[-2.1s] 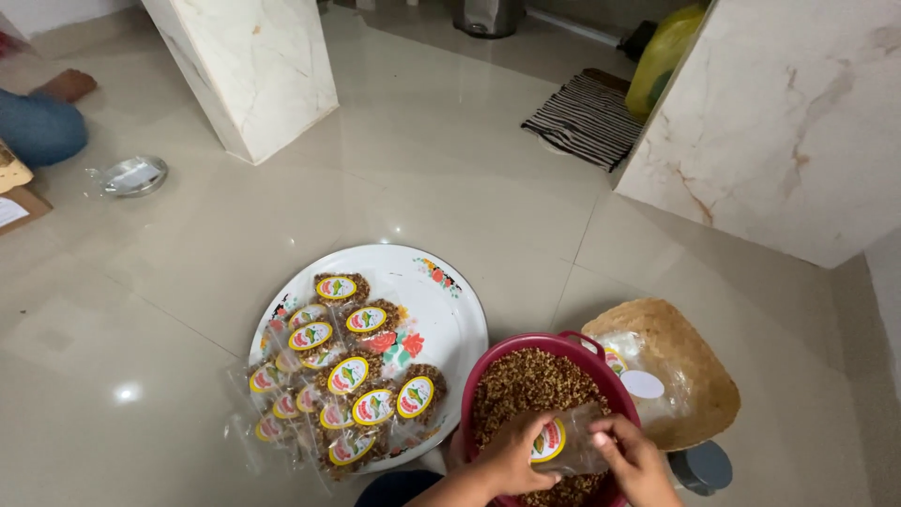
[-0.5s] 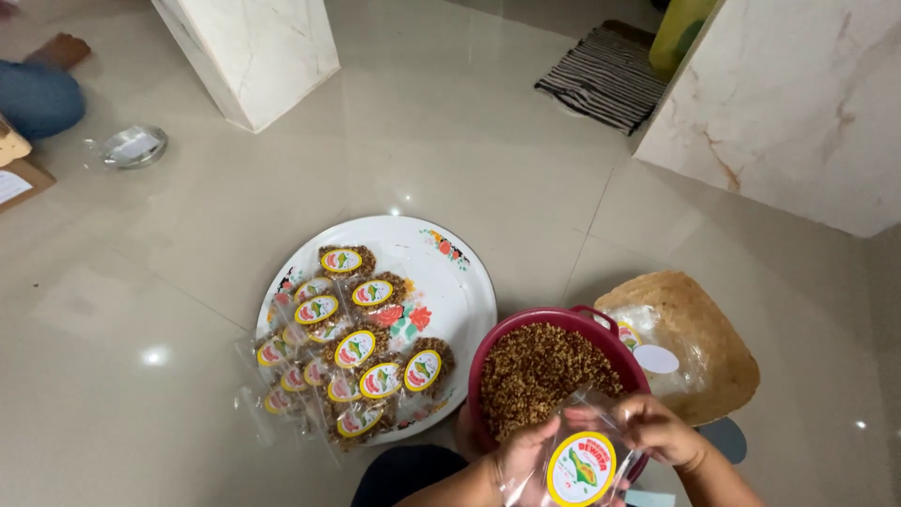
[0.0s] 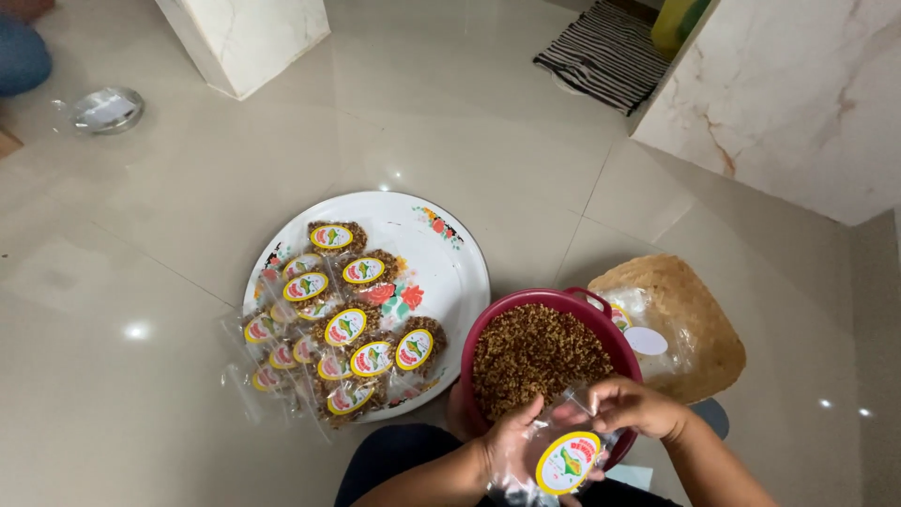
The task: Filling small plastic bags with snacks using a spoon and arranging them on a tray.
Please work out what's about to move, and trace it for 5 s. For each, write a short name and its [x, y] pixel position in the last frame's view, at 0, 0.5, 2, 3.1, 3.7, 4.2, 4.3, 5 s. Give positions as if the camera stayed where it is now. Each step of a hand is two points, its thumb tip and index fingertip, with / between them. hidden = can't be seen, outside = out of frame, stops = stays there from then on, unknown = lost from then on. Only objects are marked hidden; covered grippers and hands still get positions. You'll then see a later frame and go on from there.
clear plastic bag with yellow oval label: [563, 453] [543, 425] [537, 400] stops
metal spoon: hidden [605, 423] [590, 375] [592, 389] [596, 383] [605, 380] [604, 380] [618, 374]
left hand: [536, 394]/[598, 425] [541, 425]/[574, 393] [539, 393]/[562, 389] [537, 393]/[555, 367] stops
right hand: [599, 428]/[604, 422] [602, 377]/[596, 378] [621, 371]/[612, 371] [628, 380]/[619, 380] [649, 378]/[636, 378] [659, 369]/[632, 372] [659, 365]/[629, 369] [684, 370]/[670, 371]

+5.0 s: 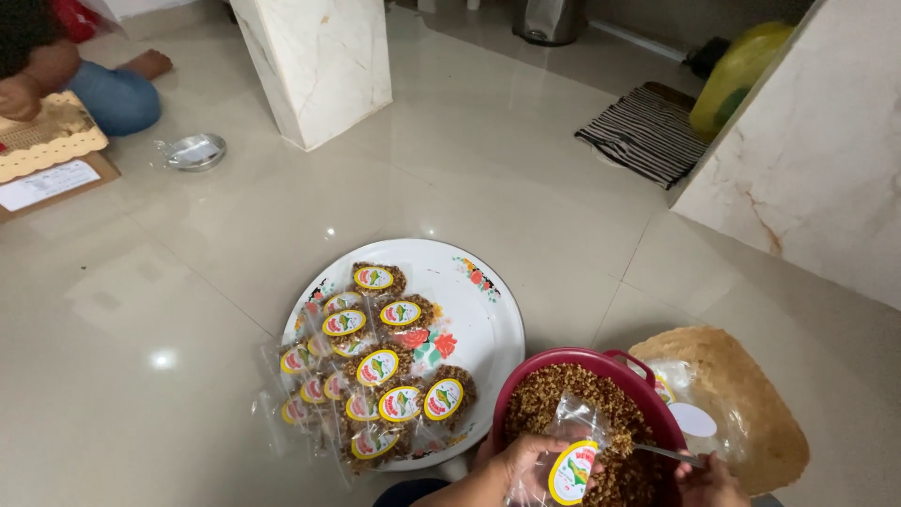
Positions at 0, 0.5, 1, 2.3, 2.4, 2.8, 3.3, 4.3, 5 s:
clear plastic bag with yellow oval label: [567, 458] [571, 463] [567, 460] [596, 473] [596, 471] [594, 465] stops
metal spoon: [650, 449] [665, 449] [681, 444] [693, 398] [688, 399] [664, 405] [699, 427] [658, 445] [644, 451]
left hand: [563, 450]/[589, 433] [567, 457]/[593, 430] [566, 454]/[590, 427] [575, 460]/[633, 454] [574, 460]/[632, 452] [580, 453]/[630, 458] [584, 449]/[628, 456] [567, 417]/[595, 426] [550, 400]/[623, 413]
right hand: [723, 454]/[708, 454] [738, 455]/[721, 454] [761, 459]/[739, 454] [763, 377]/[743, 381] [752, 378]/[733, 382] [703, 390]/[687, 394] [756, 439]/[745, 430] [678, 441]/[659, 441] [660, 448]/[645, 447]

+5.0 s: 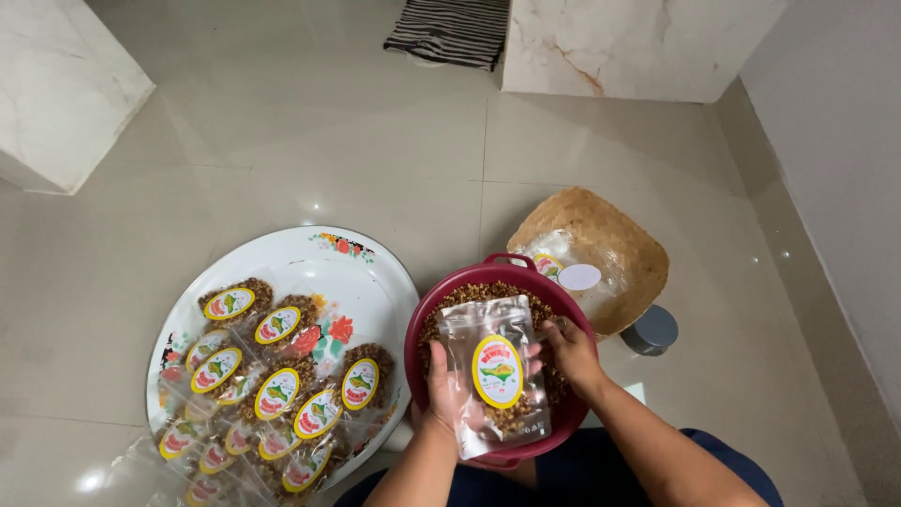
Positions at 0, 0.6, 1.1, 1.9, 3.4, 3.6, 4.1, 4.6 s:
clear plastic bag with yellow oval label: [496, 373] [557, 432] [507, 397] [506, 401] [484, 387] [477, 380] [483, 385] [490, 395]
metal spoon: [541, 335] [525, 347] [545, 328] [587, 289] [571, 310] [550, 300] [534, 343] [557, 320]
left hand: [431, 344]/[502, 318] [494, 409]/[583, 388] [494, 396]/[532, 367] [470, 375]/[533, 372] [441, 360]/[510, 350] [427, 354]/[501, 342] [439, 363]/[504, 352] [452, 369]/[515, 366]
right hand: [550, 326]/[541, 330] [552, 323]/[542, 329] [558, 328]/[546, 333] [654, 266]/[640, 270] [628, 306]/[612, 304] [601, 300]/[588, 296] [554, 327]/[538, 335] [602, 300]/[588, 302]

